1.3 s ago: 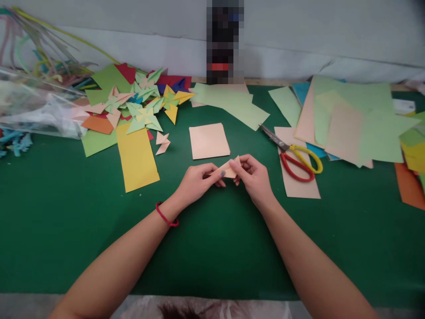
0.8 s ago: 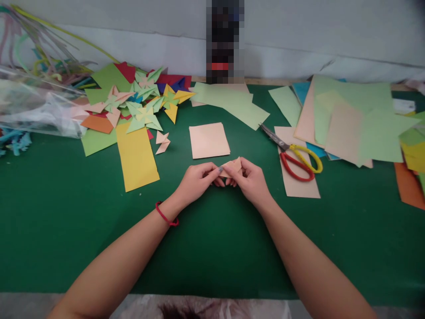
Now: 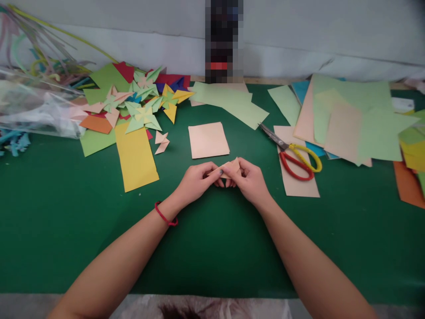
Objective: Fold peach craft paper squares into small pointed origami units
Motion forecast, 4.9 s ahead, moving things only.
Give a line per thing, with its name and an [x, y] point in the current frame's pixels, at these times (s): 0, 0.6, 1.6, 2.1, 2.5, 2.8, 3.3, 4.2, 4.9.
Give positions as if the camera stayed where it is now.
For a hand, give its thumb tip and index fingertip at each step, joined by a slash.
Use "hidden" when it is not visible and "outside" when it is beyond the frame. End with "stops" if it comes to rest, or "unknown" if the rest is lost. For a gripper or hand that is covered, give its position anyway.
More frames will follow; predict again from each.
folded peach origami unit: [230, 168] [228, 168] [231, 167] [231, 167] [230, 167] [231, 167] [229, 168] [223, 174] [233, 160]
left hand: [224, 171]/[223, 180] [225, 177]/[226, 172] [224, 171]/[222, 182] [223, 170]/[220, 182] [225, 172]/[222, 180] [225, 171]/[225, 176] [220, 166]/[220, 177] [217, 161]/[221, 163] [206, 157]/[215, 163]
right hand: [225, 169]/[232, 177] [229, 165]/[233, 172] [226, 167]/[233, 174] [225, 167]/[232, 176] [227, 167]/[233, 174] [226, 168]/[233, 175] [228, 166]/[234, 174] [227, 171]/[230, 181] [239, 160]/[239, 164]

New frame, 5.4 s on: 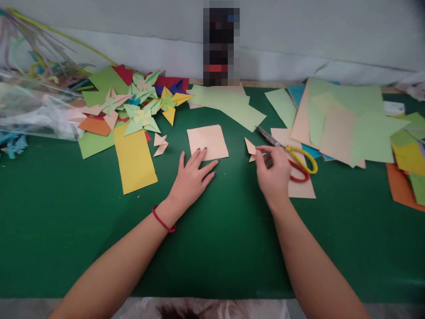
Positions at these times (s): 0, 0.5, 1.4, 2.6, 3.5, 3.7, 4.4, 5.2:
folded peach origami unit: [252, 149] [259, 144] stops
peach paper square: [207, 143] [210, 148] [211, 156] [211, 156] [214, 153] [217, 154] [232, 167] [223, 154]
stack of peach paper squares: [207, 144] [209, 149] [210, 156] [210, 156] [208, 150] [210, 147] [202, 138] [202, 138]
left hand: [213, 173]/[217, 162] [212, 172]/[215, 160] [213, 173]/[213, 161] [216, 176]/[214, 162] [206, 164]/[207, 163] [205, 165]/[208, 158] [213, 176]/[228, 175] [205, 164]/[213, 149]
right hand: [259, 153]/[255, 149] [241, 162]/[236, 159] [237, 165]/[231, 162] [236, 163]/[232, 162] [230, 170]/[223, 165] [229, 170]/[221, 164] [242, 160]/[237, 152] [241, 159]/[237, 153]

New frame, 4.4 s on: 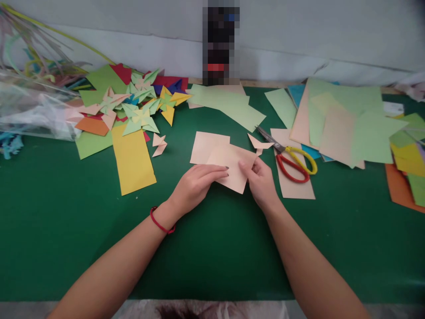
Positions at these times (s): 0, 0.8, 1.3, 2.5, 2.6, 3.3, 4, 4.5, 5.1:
peach paper square: [232, 168] [223, 155] [221, 156] [220, 158] [219, 159] [216, 158] [220, 158] [225, 164] [219, 171]
left hand: [212, 177]/[227, 176] [204, 165]/[212, 150] [203, 165]/[208, 150] [195, 155]/[192, 142] [194, 154]/[191, 142] [196, 169]/[209, 156] [212, 168]/[208, 146] [225, 187]/[220, 152] [223, 182]/[220, 164]
right hand: [241, 161]/[237, 153] [240, 160]/[236, 154] [239, 163]/[237, 158] [238, 165]/[235, 160] [238, 165]/[235, 160] [234, 167]/[236, 160] [236, 164]/[234, 163] [238, 164]/[236, 167] [236, 170]/[232, 166]

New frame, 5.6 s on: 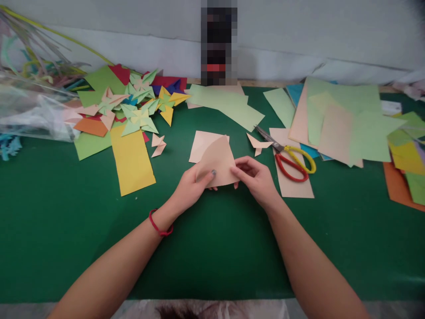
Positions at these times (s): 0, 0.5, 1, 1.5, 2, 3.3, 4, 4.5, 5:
peach paper square: [219, 164] [222, 176] [222, 176] [222, 177] [225, 184] stops
left hand: [216, 172]/[218, 165] [224, 190]/[227, 158] [219, 176]/[229, 170] [217, 176]/[208, 185] [218, 180]/[221, 179] stops
right hand: [232, 169]/[232, 168] [226, 176]/[229, 178] [234, 171]/[237, 158] [231, 171]/[231, 172] [230, 175]/[228, 178] stops

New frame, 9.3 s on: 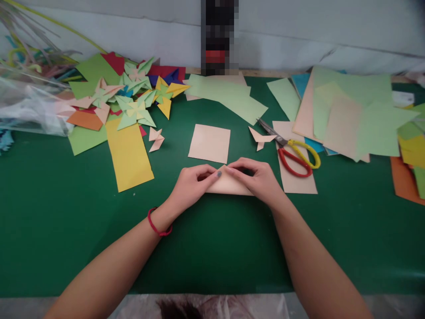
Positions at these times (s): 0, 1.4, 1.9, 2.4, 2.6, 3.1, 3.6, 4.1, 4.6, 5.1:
peach paper square: [227, 183] [227, 183] [227, 183] [227, 184] [228, 187] [235, 176] [236, 172] [226, 188] [233, 181] [235, 175]
left hand: [221, 174]/[222, 178] [220, 174]/[221, 181] [219, 174]/[221, 180] [219, 175]/[220, 182] [221, 177]/[222, 184] [216, 173]/[214, 174] [212, 165]/[211, 168] [221, 179]/[221, 182] [220, 179]/[217, 186] [212, 162]/[216, 165]
right hand: [230, 170]/[226, 172] [229, 170]/[224, 173] [229, 171]/[225, 173] [229, 171]/[224, 174] [227, 173]/[223, 177] [240, 162]/[236, 166] [244, 158]/[241, 160] [226, 172]/[223, 178] [236, 165]/[233, 169] [241, 159]/[238, 162]

